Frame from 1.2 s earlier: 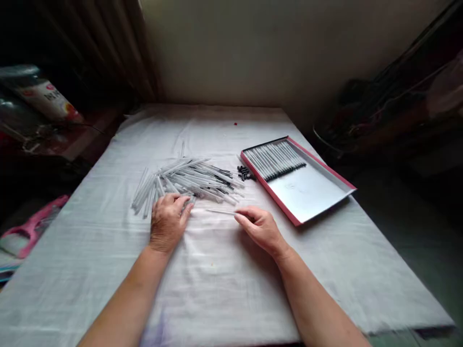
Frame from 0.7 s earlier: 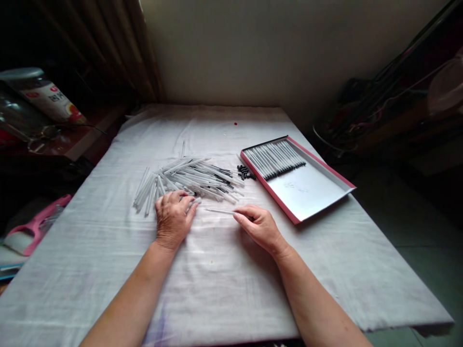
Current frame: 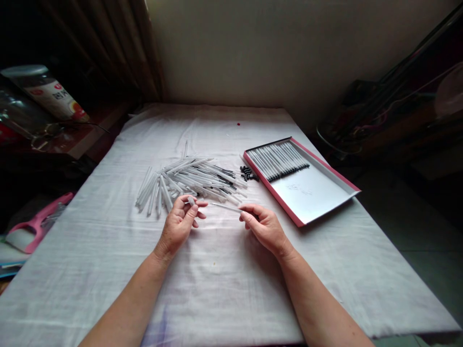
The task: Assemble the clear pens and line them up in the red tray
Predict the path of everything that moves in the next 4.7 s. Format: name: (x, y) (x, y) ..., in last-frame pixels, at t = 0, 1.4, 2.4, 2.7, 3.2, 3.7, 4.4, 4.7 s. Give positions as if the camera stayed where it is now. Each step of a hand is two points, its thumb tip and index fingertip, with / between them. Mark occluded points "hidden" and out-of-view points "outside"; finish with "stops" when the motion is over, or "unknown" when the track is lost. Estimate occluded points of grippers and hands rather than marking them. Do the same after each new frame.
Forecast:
clear pen with black end: (230, 208) (226, 215) (226, 217) (270, 169) (300, 139) (295, 142) (302, 154) (302, 154)
translucent pen cap: (192, 201) (207, 212) (210, 215) (247, 173) hidden hidden hidden hidden
left hand: (200, 204)/(196, 200) (207, 213)/(211, 211) (211, 214)/(214, 214) (200, 206)/(205, 199) (207, 208)/(208, 205) stops
right hand: (241, 214)/(237, 212) (238, 219)/(232, 218) (234, 221)/(227, 221) (272, 184)/(268, 184) (293, 153)/(293, 154) (292, 157)/(290, 156) (291, 156)/(287, 152) (241, 171)/(239, 171)

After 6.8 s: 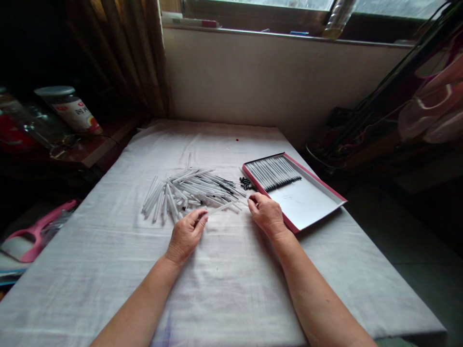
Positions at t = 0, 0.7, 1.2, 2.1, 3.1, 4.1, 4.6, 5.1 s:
clear pen barrel: (219, 208) (218, 208) (221, 214) (215, 210) (220, 215) (225, 217) (226, 218) (228, 222)
thin black ink refill: (244, 198) (254, 200) (246, 205) hidden hidden hidden hidden hidden
small black end plug: hidden hidden hidden hidden (248, 209) (244, 212) (245, 213) (246, 221)
left hand: (206, 217)/(208, 212) (204, 215)/(204, 210) (209, 220)/(210, 215) (211, 216)/(209, 213) (214, 221)/(212, 216) (213, 224)/(214, 220) stops
right hand: (249, 200)/(247, 200) (274, 192)/(270, 194) (264, 195)/(260, 199) (254, 188)/(249, 190) (248, 209)/(246, 209) (245, 213)/(240, 209) (245, 214)/(241, 210) (245, 214)/(247, 228)

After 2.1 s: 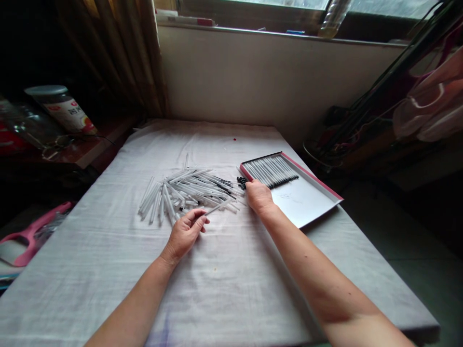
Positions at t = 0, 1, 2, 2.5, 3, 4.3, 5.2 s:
clear pen barrel: (213, 210) (218, 215) (223, 217) (223, 218) stops
small black end plug: hidden (245, 209) (242, 212) (242, 213) (243, 221) (242, 216) (242, 217)
left hand: (208, 217)/(207, 214) (211, 221)/(210, 217) (211, 224)/(211, 220) stops
right hand: (251, 188)/(247, 190) (245, 209)/(243, 209) (242, 212)/(237, 209) (242, 214)/(238, 210) (243, 213)/(245, 228) (244, 217)/(241, 219) (244, 218)/(241, 220)

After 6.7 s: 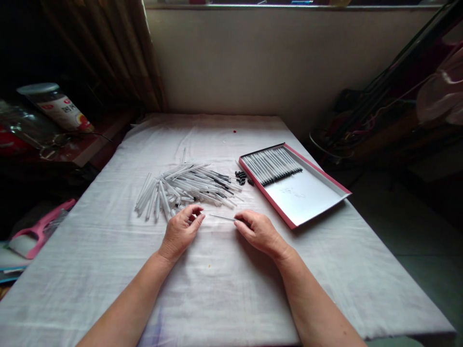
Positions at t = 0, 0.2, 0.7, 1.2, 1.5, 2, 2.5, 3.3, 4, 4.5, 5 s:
clear pen barrel: (226, 219) (234, 211) (242, 203) (228, 215) (226, 217) (224, 216) (224, 216) (291, 151) (288, 154) (290, 159) (290, 159)
translucent pen cap: hidden (193, 206) (199, 205) (201, 205) (207, 209) (211, 213) (213, 213) hidden hidden hidden hidden
left hand: (203, 215)/(203, 210) (197, 207)/(196, 205) (210, 204)/(209, 205) (205, 204)/(202, 203) (211, 210)/(211, 205) (216, 211)/(215, 210) (216, 210)/(215, 209) (205, 205)/(208, 201) stops
right hand: (236, 222)/(232, 222) (242, 217)/(237, 216) (248, 212)/(244, 211) (237, 221)/(231, 222) (235, 222)/(229, 223) (231, 222)/(226, 227) (230, 222)/(225, 227) (292, 156)/(291, 156) (287, 161)/(284, 159) (239, 180)/(236, 179) (243, 184)/(238, 180)

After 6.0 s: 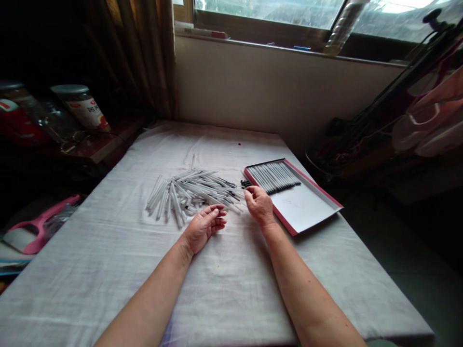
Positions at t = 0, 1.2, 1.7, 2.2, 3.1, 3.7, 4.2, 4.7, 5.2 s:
thin black ink refill: (237, 191) (247, 200) (256, 203) (253, 202) hidden hidden hidden hidden hidden
right hand: (246, 191)/(244, 191) (254, 204)/(252, 204) (279, 192)/(278, 194) (276, 192)/(274, 194) (250, 198)/(246, 190) (258, 199)/(256, 200) (257, 198)/(255, 198) (248, 203)/(245, 201) (249, 204)/(245, 202)

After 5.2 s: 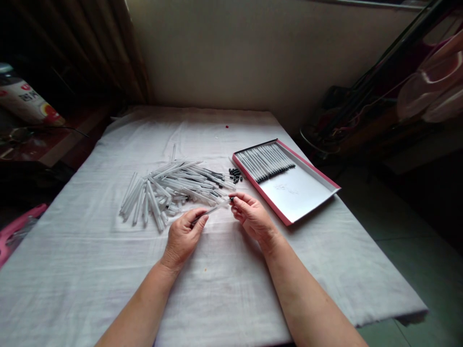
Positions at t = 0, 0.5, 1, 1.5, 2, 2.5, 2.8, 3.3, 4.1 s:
small black end plug: (231, 199) (231, 201) (233, 207) (236, 201) (238, 201) (238, 203) stops
right hand: (233, 200)/(230, 197) (230, 202)/(227, 199) (233, 201)/(236, 217) (236, 200)/(234, 199) (237, 201)/(235, 197) (238, 201)/(236, 198) (238, 201)/(236, 200) (237, 201)/(237, 204) (238, 200)/(238, 206)

